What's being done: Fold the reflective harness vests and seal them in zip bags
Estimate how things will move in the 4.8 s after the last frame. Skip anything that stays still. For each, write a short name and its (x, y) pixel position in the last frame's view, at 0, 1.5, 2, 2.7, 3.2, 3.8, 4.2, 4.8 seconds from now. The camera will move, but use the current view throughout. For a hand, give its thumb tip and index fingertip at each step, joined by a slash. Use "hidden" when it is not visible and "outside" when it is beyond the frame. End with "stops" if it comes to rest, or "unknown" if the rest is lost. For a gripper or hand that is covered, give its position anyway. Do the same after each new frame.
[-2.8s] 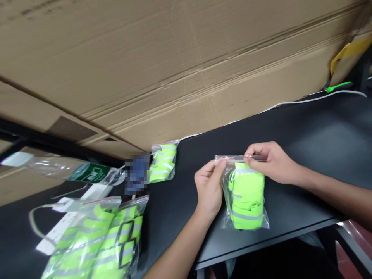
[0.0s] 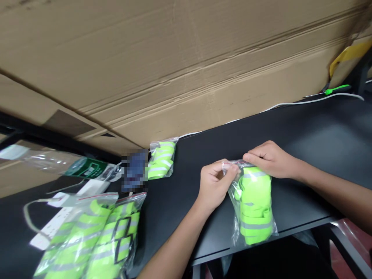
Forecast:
zip bag with folded reflective vest: (254, 204) (258, 181) (256, 199) (351, 106) (358, 105) (368, 105) stops
neon reflective harness vest: (162, 160) (162, 160) (162, 160) (162, 160) (164, 155) (238, 198) (241, 218) (247, 226)
clear zip bag: (162, 158) (162, 158) (162, 158) (162, 158) (164, 152) (242, 196) (246, 218) (252, 226)
left hand: (241, 166)/(241, 175) (240, 170)/(234, 181) (240, 170)/(232, 181) (231, 164)/(233, 170) (186, 162)/(175, 158) (242, 214)/(245, 198) (245, 236)/(250, 218) (278, 251)/(282, 236)
right hand: (242, 159)/(264, 164) (273, 197)/(251, 194) (276, 213)/(257, 216) (356, 121)/(350, 112) unknown

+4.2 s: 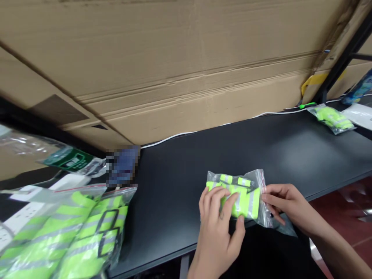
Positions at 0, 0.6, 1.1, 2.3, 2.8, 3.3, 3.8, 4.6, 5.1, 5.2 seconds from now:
neon reflective harness vest: (234, 198) (240, 204) (233, 186) (239, 191) (244, 189) (250, 187) (250, 167) (246, 163) (247, 166) (247, 167)
clear zip bag: (238, 198) (244, 203) (239, 184) (234, 190) (237, 191) (230, 191) (192, 170) (269, 147) (254, 128) (253, 127)
left hand: (237, 215)/(242, 199) (265, 220)/(267, 207) (237, 198)/(244, 194) (231, 202)/(226, 191) (242, 210)/(228, 184) (213, 183)/(215, 191) (168, 172)/(176, 175) (240, 162)/(235, 153) (240, 174)/(231, 158) (237, 177)/(232, 163)
right hand: (261, 196)/(263, 205) (267, 208)/(273, 217) (265, 189)/(274, 197) (250, 202)/(244, 181) (255, 206)/(242, 183) (263, 187)/(260, 180) (253, 169)/(255, 168) (283, 144)/(283, 143) (278, 132)/(280, 130) (280, 132)/(283, 129)

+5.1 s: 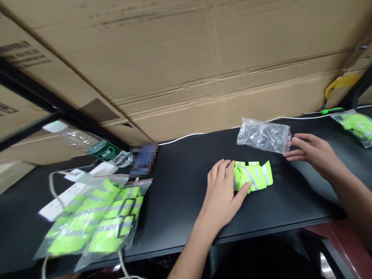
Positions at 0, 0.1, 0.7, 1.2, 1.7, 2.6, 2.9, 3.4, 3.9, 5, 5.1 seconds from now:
neon reflective harness vest: (253, 176) (253, 177) (246, 172) (244, 183) (239, 172) (232, 177) (236, 179) (238, 174) (239, 192) stops
clear zip bag: (264, 136) (264, 135) (264, 135) (264, 135) (264, 135) (264, 135) (264, 135) (276, 134) stops
left hand: (245, 182)/(238, 164) (242, 184)/(239, 169) (234, 186)/(241, 180) (230, 197)/(228, 179) (234, 193)/(233, 189) (232, 216)/(231, 214) (235, 201)/(234, 187) (239, 192)/(242, 185) (239, 236)/(238, 223) (196, 235)/(193, 217) (202, 230)/(199, 216)
right hand: (292, 142)/(295, 139) (294, 142)/(299, 138) (263, 179)/(263, 177) (256, 189)/(254, 175) (251, 197)/(250, 183) (251, 218)/(249, 197) (268, 153)/(264, 144) (256, 192)/(251, 180) (264, 230)/(262, 203) (326, 190)/(336, 172) unknown

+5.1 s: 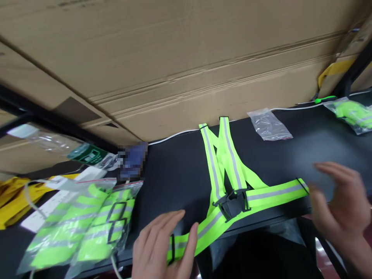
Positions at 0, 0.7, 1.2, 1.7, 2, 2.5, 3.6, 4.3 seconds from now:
neon reflective harness vest: (230, 186) (225, 180) (225, 185) (228, 183) (229, 177) (228, 182) stops
left hand: (194, 229)/(190, 215) (232, 207)/(233, 187) (236, 219)/(234, 190) (232, 220)/(236, 193) (237, 225)/(235, 198) (237, 209)/(235, 212) (250, 210)/(247, 187) (256, 215)/(251, 188)

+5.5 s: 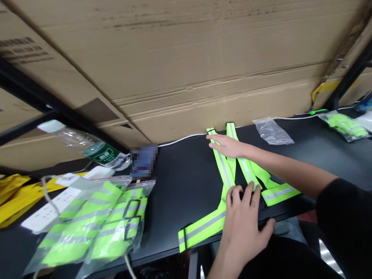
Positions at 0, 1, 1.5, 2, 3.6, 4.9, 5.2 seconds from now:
neon reflective harness vest: (237, 180) (242, 181) (240, 181) (237, 181) (241, 178) (245, 179) (245, 179)
left hand: (274, 220)/(261, 188) (239, 212)/(239, 199) (235, 211)/(235, 195) (238, 212)/(238, 197) (233, 210)/(233, 192) (257, 209)/(260, 197) (255, 209)/(264, 195)
right hand: (210, 147)/(206, 140) (264, 205)/(252, 192) (260, 199)/(253, 193) (253, 208)/(245, 199) (274, 193)/(263, 185) (300, 168)/(300, 164) (297, 166)/(306, 160)

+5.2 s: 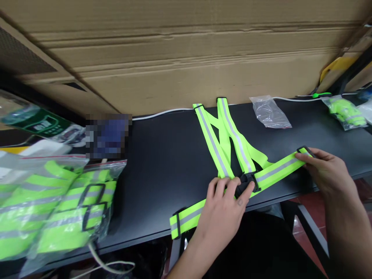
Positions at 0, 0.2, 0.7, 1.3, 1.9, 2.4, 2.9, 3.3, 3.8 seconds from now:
neon reflective harness vest: (234, 165) (235, 165) (235, 166) (233, 162) (235, 160) (234, 158) (238, 152) (238, 149) (236, 153)
left hand: (243, 198)/(254, 183) (246, 200)/(253, 184) (241, 204)/(249, 190) (236, 204)/(240, 201) (232, 214)/(236, 202) (189, 248)/(177, 234) (269, 183)/(264, 165) (268, 183)/(264, 175) (248, 192)/(255, 194)
right hand: (293, 154)/(301, 149) (296, 154)/(304, 150) (297, 156)/(304, 152) (249, 194)/(237, 183) (249, 203)/(235, 193) (235, 212)/(233, 191) (234, 220)/(234, 196) (254, 218)/(248, 206) (263, 198)/(254, 181)

